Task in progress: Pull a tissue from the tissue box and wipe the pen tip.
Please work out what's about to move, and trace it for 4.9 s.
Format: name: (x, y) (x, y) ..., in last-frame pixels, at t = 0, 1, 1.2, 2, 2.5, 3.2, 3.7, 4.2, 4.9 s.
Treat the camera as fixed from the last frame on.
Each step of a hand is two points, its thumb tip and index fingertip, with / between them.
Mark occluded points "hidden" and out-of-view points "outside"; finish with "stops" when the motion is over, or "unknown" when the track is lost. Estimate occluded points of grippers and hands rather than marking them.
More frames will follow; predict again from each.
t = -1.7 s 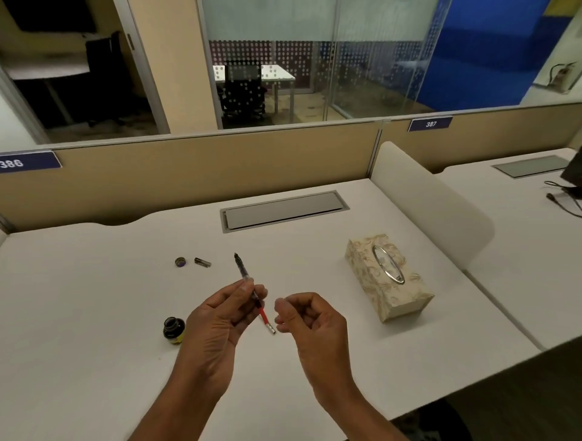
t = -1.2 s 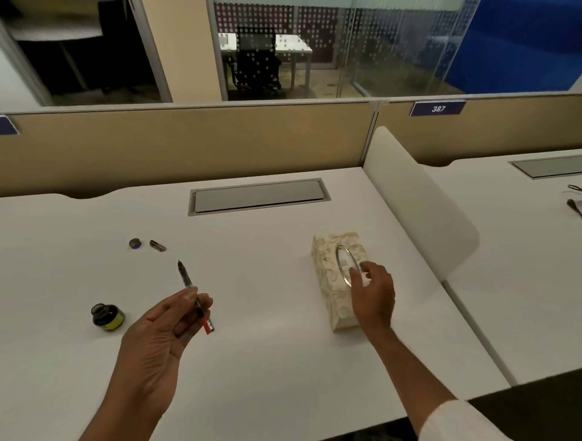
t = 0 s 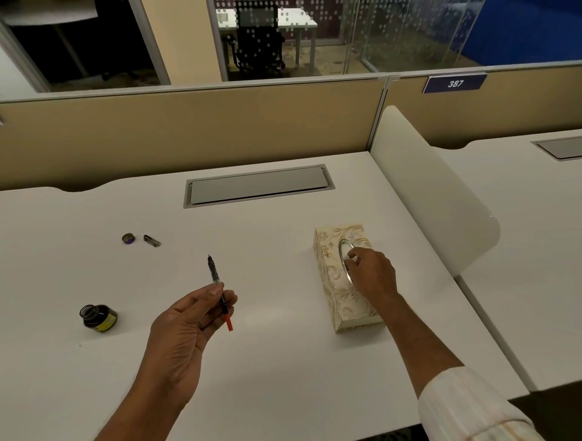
fountain pen with black nib and red converter: (220, 293) (253, 289) (255, 290) (322, 274) (333, 274) (321, 272) (239, 308) (54, 383) outside
ink-stained white tissue: hidden hidden hidden hidden (349, 259) (349, 259) (255, 278) (78, 334) outside
left hand: (217, 293)/(223, 287) (250, 289)/(257, 286) (251, 291)/(257, 287) (327, 266)/(329, 271) (337, 264)/(339, 272) (320, 266)/(325, 271) (238, 299)/(249, 304) (52, 370)/(73, 374) outside
right hand: (349, 258)/(349, 256) (352, 260)/(352, 263) (350, 262)/(352, 262) (353, 261)/(352, 264) (358, 256)/(355, 258) (359, 242)/(357, 244) (266, 256)/(261, 257) (88, 310)/(88, 308) outside/(8, 331)

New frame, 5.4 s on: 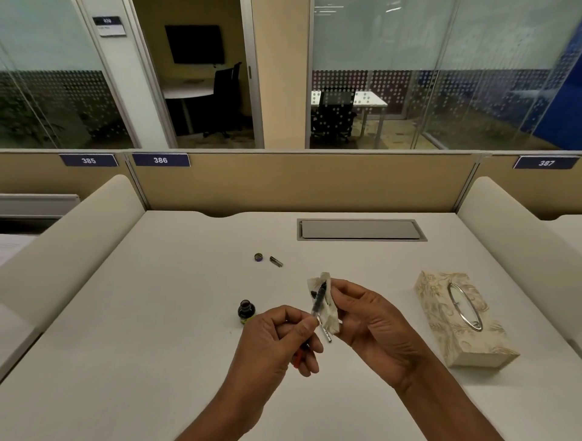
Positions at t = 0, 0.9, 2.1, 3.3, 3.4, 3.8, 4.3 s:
fountain pen with black nib and red converter: (311, 322) (313, 344) (306, 373) (301, 362) (306, 361) (288, 334) (273, 329)
ink-stained white tissue: (326, 303) (329, 321) (332, 343) (337, 334) (332, 335) (317, 353) (289, 376)
left hand: (312, 317)/(317, 329) (322, 356)/(326, 358) (313, 366)/(324, 385) (299, 356)/(319, 368) (303, 357)/(323, 364) (287, 330)/(302, 325) (274, 327)/(289, 312)
right hand: (333, 291)/(313, 283) (336, 300)/(321, 291) (342, 321)/(330, 311) (349, 321)/(342, 306) (344, 324)/(339, 309) (329, 337)/(321, 328) (295, 352)/(292, 352)

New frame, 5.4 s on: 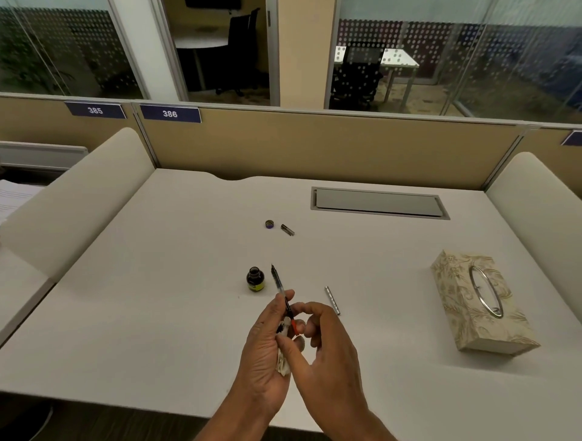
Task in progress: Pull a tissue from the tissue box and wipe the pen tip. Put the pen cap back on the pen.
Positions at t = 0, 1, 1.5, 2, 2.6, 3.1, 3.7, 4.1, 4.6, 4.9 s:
fountain pen with black nib and red converter: (285, 300) (298, 280) (294, 275) (286, 261) (280, 266) (286, 273) (300, 274) (296, 278) (299, 277) (300, 276)
silver patterned pen barrel (cap): (333, 300) (331, 297) (332, 296) (323, 283) (323, 307) (322, 311) (328, 306) (323, 310) (331, 304) (327, 303)
ink-stained white tissue: (284, 350) (289, 314) (285, 309) (278, 300) (270, 315) (273, 330) (277, 334) (277, 329) stops
left hand: (285, 298)/(297, 293) (296, 277)/(304, 279) (291, 271)/(297, 270) (283, 259)/(292, 255) (274, 265)/(288, 258) (283, 274)/(294, 267) (298, 277)/(303, 255) (291, 276)/(302, 266) (296, 277)/(309, 266) (297, 278)/(309, 266)
right hand: (280, 339)/(295, 313) (329, 300)/(335, 300) (333, 298)/(333, 302) (324, 292)/(325, 291) (324, 317)/(326, 318) (324, 320)/(326, 323) (328, 314)/(329, 315) (322, 313)/(321, 310) (328, 302)/(327, 308) (329, 300)/(323, 311)

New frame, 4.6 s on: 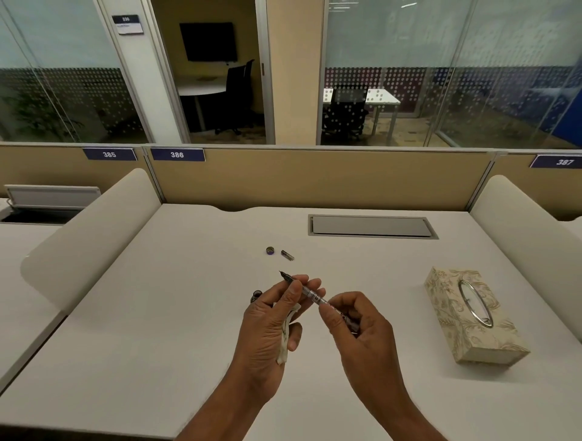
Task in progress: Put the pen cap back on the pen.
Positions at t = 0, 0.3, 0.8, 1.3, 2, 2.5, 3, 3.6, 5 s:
fountain pen with black nib and red converter: (299, 286) (301, 286) (304, 284) (307, 285) (310, 284) (312, 284) (315, 282) (309, 283) (303, 294)
silver patterned pen barrel (cap): (327, 307) (324, 307) (331, 308) (335, 309) (330, 307) (331, 307) (331, 305) (325, 303) (312, 309)
ink-stained white tissue: (286, 335) (286, 333) (290, 331) (293, 330) (295, 327) (297, 325) (299, 321) (294, 319) (287, 329)
left hand: (297, 286)/(307, 278) (297, 286)/(308, 278) (303, 283)/(313, 274) (306, 284)/(316, 276) (307, 282)/(318, 275) (310, 282)/(320, 278) (313, 278)/(324, 275) (306, 276)/(317, 274) (304, 287)/(309, 287)
right hand: (325, 306)/(325, 311) (326, 304)/(321, 315) (324, 302)/(324, 310) (325, 303)/(326, 309) (328, 296)/(321, 311) (331, 296)/(323, 315) (324, 301)/(318, 318) (321, 309)/(326, 297) (309, 307)/(309, 308)

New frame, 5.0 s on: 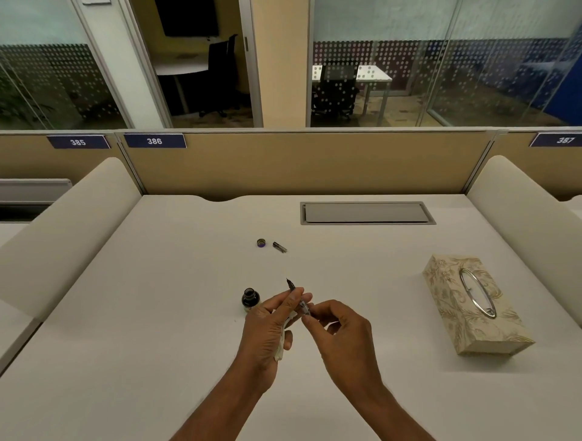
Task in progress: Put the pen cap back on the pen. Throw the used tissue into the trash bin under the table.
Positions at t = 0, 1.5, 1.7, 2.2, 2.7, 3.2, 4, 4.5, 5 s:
ink-stained white tissue: (281, 340) (244, 361) (242, 363) (227, 365) (249, 393) outside outside outside outside
left hand: (300, 292)/(305, 290) (254, 325)/(262, 321) (251, 328)/(259, 322) (239, 326)/(247, 322) (257, 341)/(263, 338) (334, 436)/(345, 418) outside outside outside
right hand: (305, 313)/(306, 315) (301, 315)/(307, 311) (299, 317)/(309, 309) (298, 314)/(307, 305) (281, 372)/(285, 364) outside outside outside outside

